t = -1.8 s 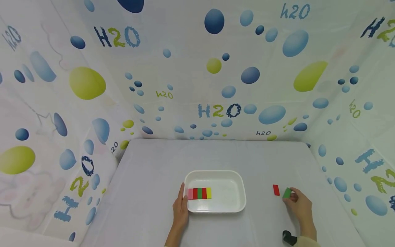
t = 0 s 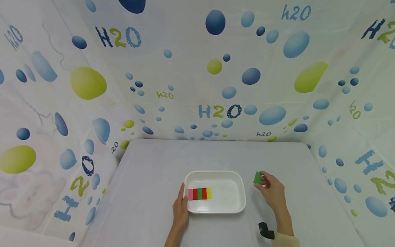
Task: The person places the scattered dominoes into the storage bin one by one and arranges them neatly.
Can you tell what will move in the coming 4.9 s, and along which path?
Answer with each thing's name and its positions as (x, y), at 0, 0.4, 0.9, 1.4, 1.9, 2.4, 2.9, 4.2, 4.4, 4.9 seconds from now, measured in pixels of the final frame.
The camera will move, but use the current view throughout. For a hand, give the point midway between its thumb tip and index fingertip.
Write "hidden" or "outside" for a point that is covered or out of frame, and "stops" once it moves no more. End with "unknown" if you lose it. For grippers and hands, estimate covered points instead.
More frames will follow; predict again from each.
green domino: (257, 178) (243, 179) (225, 184) (217, 188) (215, 191) stops
right hand: (253, 179) (238, 180) (220, 185) (212, 189) (210, 192) stops

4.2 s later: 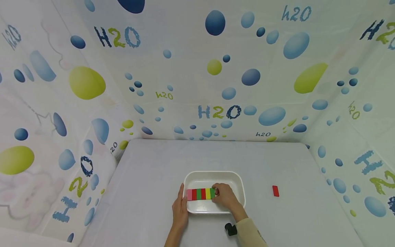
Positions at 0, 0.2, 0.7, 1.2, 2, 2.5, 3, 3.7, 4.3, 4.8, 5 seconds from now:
right hand: (208, 195) (208, 194) (209, 193) (212, 187) (250, 172) (266, 175) (272, 180) (273, 189) (272, 191) stops

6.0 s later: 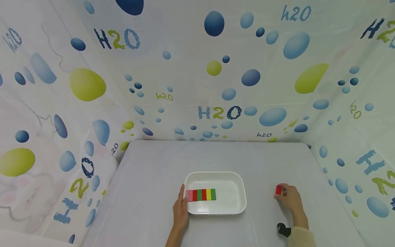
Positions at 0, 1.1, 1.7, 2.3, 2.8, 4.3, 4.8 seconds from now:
red domino: (279, 190) (283, 188) (278, 182) (263, 177) (249, 177) (222, 190) (219, 192)
right hand: (273, 191) (277, 189) (272, 182) (257, 177) (242, 178) (215, 191) (213, 193)

